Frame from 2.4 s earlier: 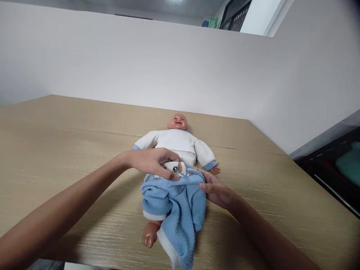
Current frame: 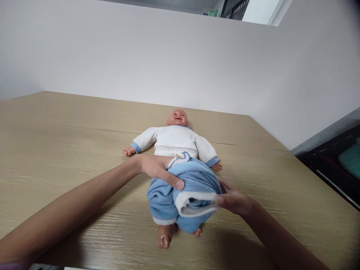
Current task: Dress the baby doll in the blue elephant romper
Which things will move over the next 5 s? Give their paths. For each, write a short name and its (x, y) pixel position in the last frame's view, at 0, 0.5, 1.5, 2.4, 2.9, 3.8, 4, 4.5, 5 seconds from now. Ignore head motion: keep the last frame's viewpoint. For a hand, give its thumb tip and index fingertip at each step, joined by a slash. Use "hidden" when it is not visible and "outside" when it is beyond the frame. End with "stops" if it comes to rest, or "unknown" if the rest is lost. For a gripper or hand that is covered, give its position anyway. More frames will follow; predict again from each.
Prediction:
blue elephant romper: (184, 191) (188, 194) (188, 221) (190, 221) (190, 222) (191, 192) (187, 190) (182, 189) (178, 182)
left hand: (184, 196)/(209, 177) (190, 198)/(203, 186) (182, 217)/(195, 188) (181, 218)/(196, 188) (184, 219)/(197, 188) (180, 200)/(191, 185) (179, 195)/(180, 188) (173, 194)/(175, 177) (161, 170)/(162, 166)
right hand: (213, 202)/(190, 187) (195, 189)/(193, 182) (205, 240)/(210, 226) (211, 233)/(199, 222) (206, 232)/(199, 224) (207, 201)/(206, 191) (207, 198)/(199, 184) (212, 177)/(205, 176) (197, 162)/(194, 163)

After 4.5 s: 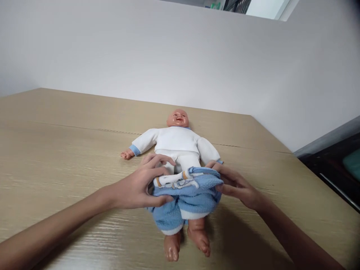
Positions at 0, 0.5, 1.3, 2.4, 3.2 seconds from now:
blue elephant romper: (184, 197) (180, 188) (176, 181) (175, 181) (171, 184)
left hand: (175, 202)/(177, 183) (162, 176)/(163, 170) (165, 150)/(161, 153) unknown
right hand: (216, 184)/(208, 182) (200, 166)/(196, 166) (196, 157)/(199, 159) (197, 150)/(191, 152) (196, 154)/(194, 156)

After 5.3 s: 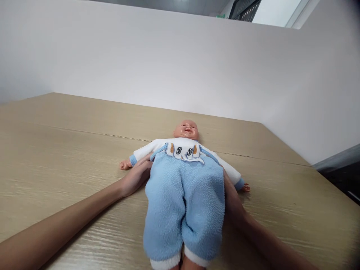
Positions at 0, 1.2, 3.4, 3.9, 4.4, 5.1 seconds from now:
blue elephant romper: (184, 197) (182, 196) (183, 194) (184, 196) (178, 197) (177, 203)
left hand: (160, 166)/(162, 162) (165, 159)/(165, 157) (163, 159)/(159, 166) unknown
right hand: (213, 170)/(209, 168) (206, 168)/(200, 171) unknown

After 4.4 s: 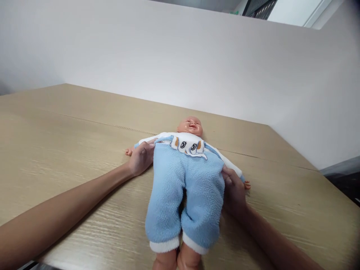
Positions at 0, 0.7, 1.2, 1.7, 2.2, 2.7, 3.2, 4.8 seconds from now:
blue elephant romper: (185, 187) (184, 193) (184, 192) (186, 186) (187, 174) (186, 172) (185, 177) (186, 176)
baby doll in white top: (188, 157) (188, 163) (188, 163) (188, 163) (193, 163) (194, 164) (190, 162) (188, 158)
left hand: (158, 146)/(165, 145) (169, 144)/(166, 150) (167, 142)/(166, 144) (164, 141)/(163, 143) (163, 141)/(164, 144) (159, 150)/(160, 145) (156, 137)/(155, 140) (183, 136)/(179, 136)
right hand: (219, 168)/(218, 171) (216, 172)/(215, 173) (220, 157)/(220, 161) (192, 127)/(187, 129) (156, 144)/(155, 146) (177, 136)/(166, 127) (168, 140)/(170, 142) (181, 141)/(179, 142)

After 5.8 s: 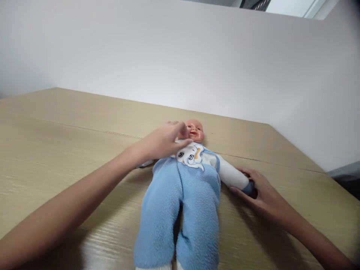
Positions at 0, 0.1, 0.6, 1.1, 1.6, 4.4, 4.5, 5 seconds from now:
left hand: (192, 140)/(186, 137) (209, 153)/(202, 147) (221, 158)/(213, 154) (227, 165)/(229, 166) (234, 143)/(223, 149) (204, 150)/(205, 145) (205, 150)/(205, 146) (208, 148)/(204, 142)
right hand: (233, 187)/(235, 170) (233, 190)/(234, 175) (242, 151)/(248, 143) (239, 144)/(216, 149) (225, 165)/(211, 164) (219, 166)/(215, 159) (228, 174)/(224, 164) (242, 175)/(246, 169)

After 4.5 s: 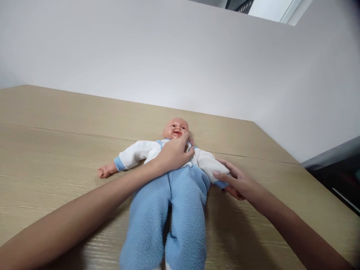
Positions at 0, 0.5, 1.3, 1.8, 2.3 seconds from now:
left hand: (192, 149)/(192, 145) (195, 146)/(191, 141) (215, 182)/(210, 174) (218, 162)/(215, 153) (209, 166)/(210, 155)
right hand: (214, 171)/(212, 162) (228, 171)/(232, 165) (209, 182)/(210, 180) (221, 178)/(226, 159) (227, 178)/(234, 160)

